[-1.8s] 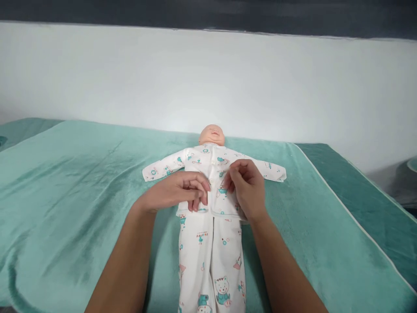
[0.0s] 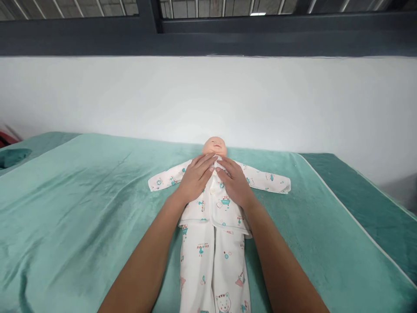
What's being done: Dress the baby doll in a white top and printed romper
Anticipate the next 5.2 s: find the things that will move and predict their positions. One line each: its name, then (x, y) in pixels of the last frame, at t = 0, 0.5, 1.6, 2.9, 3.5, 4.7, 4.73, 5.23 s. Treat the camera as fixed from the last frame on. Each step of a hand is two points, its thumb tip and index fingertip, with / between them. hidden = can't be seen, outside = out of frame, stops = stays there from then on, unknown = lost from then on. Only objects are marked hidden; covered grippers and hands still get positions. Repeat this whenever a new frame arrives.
left hand: (213, 167)/(219, 157) (212, 166)/(218, 159) (212, 167)/(217, 159) (144, 177)/(147, 168) (165, 207)/(166, 191) outside outside (182, 212)/(182, 199)
right hand: (217, 168)/(213, 162) (217, 170)/(212, 165) (219, 168)/(215, 161) (282, 186)/(284, 180) (252, 218)/(253, 200) outside outside (243, 200)/(244, 198)

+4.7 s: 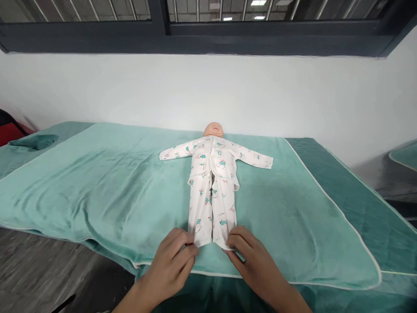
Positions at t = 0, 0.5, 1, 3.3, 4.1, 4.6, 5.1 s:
white printed baby pants: (212, 209) (213, 210) (213, 199) stops
crumpled cream romper: hidden hidden hidden hidden (264, 153) (284, 182) (283, 172)
left hand: (191, 254)/(199, 256) (192, 170)/(190, 166) (201, 162)/(196, 155) unknown
right hand: (228, 250)/(229, 252) (234, 165)/(236, 166) (232, 161)/(231, 154) (174, 206)/(181, 157) (263, 160)/(271, 134) (276, 175)/(280, 169) (214, 135)/(217, 138)

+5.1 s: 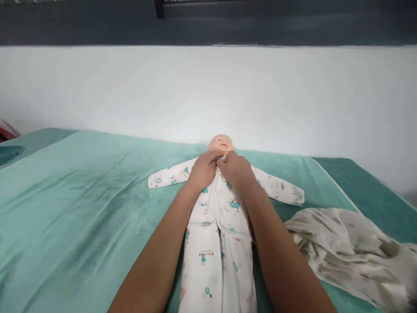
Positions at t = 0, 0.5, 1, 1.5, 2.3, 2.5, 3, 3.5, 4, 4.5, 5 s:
left hand: (214, 161)/(228, 155) (219, 159)/(228, 156) (217, 173)/(222, 173) (213, 171)/(223, 172) (214, 172)/(222, 170) (214, 171)/(221, 172) (214, 172)/(223, 173) (216, 184)/(224, 179) (215, 199)/(219, 196) (218, 197)/(218, 195) (220, 197)/(215, 197)
right hand: (220, 158)/(224, 161) (231, 154)/(232, 160) (221, 178)/(226, 182) (225, 177)/(227, 183) (227, 172)/(229, 178) (227, 174)/(226, 177) (227, 175)/(226, 178) (235, 178)/(236, 179) (225, 193)/(219, 191) (223, 193)/(221, 194) (224, 194)/(221, 194)

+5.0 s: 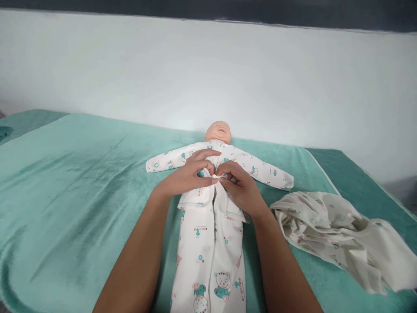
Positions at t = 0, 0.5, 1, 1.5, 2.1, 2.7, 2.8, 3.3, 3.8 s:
white printed baby top: (215, 176) (216, 176) (219, 175) (248, 180) (249, 192) (249, 192) (257, 171) (184, 177) (186, 177)
left hand: (216, 179)/(211, 179) (214, 172)/(205, 178) (216, 165)/(214, 160) (169, 154)/(168, 151) (191, 152)/(197, 144) (185, 155)/(194, 145) (187, 156)/(194, 146) (180, 152)/(186, 145) (175, 151)/(182, 145)
right hand: (221, 176)/(218, 177) (225, 175)/(226, 174) (227, 168)/(227, 169) (259, 163)/(261, 169) (242, 158)/(233, 148) (225, 143)/(221, 137) (201, 148)/(199, 140) (197, 157)/(197, 149) (194, 154)/(191, 149)

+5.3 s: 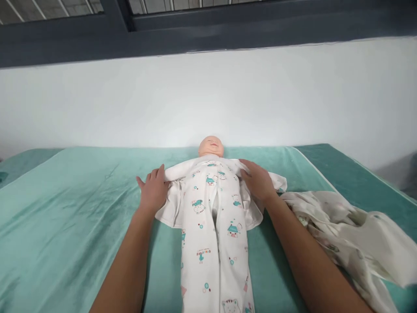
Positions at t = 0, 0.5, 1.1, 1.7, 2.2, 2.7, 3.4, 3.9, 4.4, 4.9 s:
baby doll: (211, 179) (211, 176) (205, 177) (193, 172) (198, 177) (201, 180) stops
white printed baby top: (248, 200) (251, 191) (249, 192) (243, 191) (246, 194) (242, 203) stops
white printed baby pants: (214, 237) (214, 237) (214, 237) (214, 237) (214, 237) (214, 237) (207, 236) (206, 238) (206, 253) (207, 275)
left hand: (166, 179)/(165, 165) (238, 171)/(235, 168) (234, 173)/(236, 168) (218, 157)/(222, 154) (230, 166)/(233, 160) (205, 163)/(205, 161) (206, 175)/(198, 174) (205, 176)/(194, 186) (186, 180)/(177, 196) (184, 212)/(175, 211)
right hand: (244, 168)/(239, 158) (248, 165)/(244, 160) (252, 165)/(247, 162) (257, 163)/(250, 161) (267, 159)/(268, 152) (232, 164)/(228, 160) (211, 182)/(216, 170) (207, 185)/(221, 184) (212, 184)/(233, 187) (220, 217)/(233, 211)

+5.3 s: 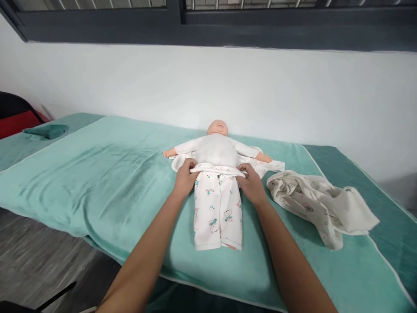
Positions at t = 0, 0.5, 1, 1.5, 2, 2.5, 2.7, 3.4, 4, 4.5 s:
white printed baby pants: (218, 206) (216, 210) (216, 204) (215, 208) (218, 211) (217, 242) (205, 281) (180, 262) hidden hidden
left hand: (199, 169)/(195, 167) (204, 179)/(192, 185) (207, 183)/(200, 176) (206, 205)/(199, 179) (216, 238)/(215, 198) (207, 248)/(210, 227) (199, 270)/(207, 241) (161, 238)/(155, 208) (166, 146)/(143, 149) (154, 35)/(135, 108)
right hand: (237, 176)/(238, 173) (231, 189)/(240, 193) (227, 190)/(232, 187) (227, 209)/(228, 195) (221, 228)/(228, 211) (218, 243)/(223, 240) (217, 274)/(215, 271) (193, 250)/(258, 211) unknown

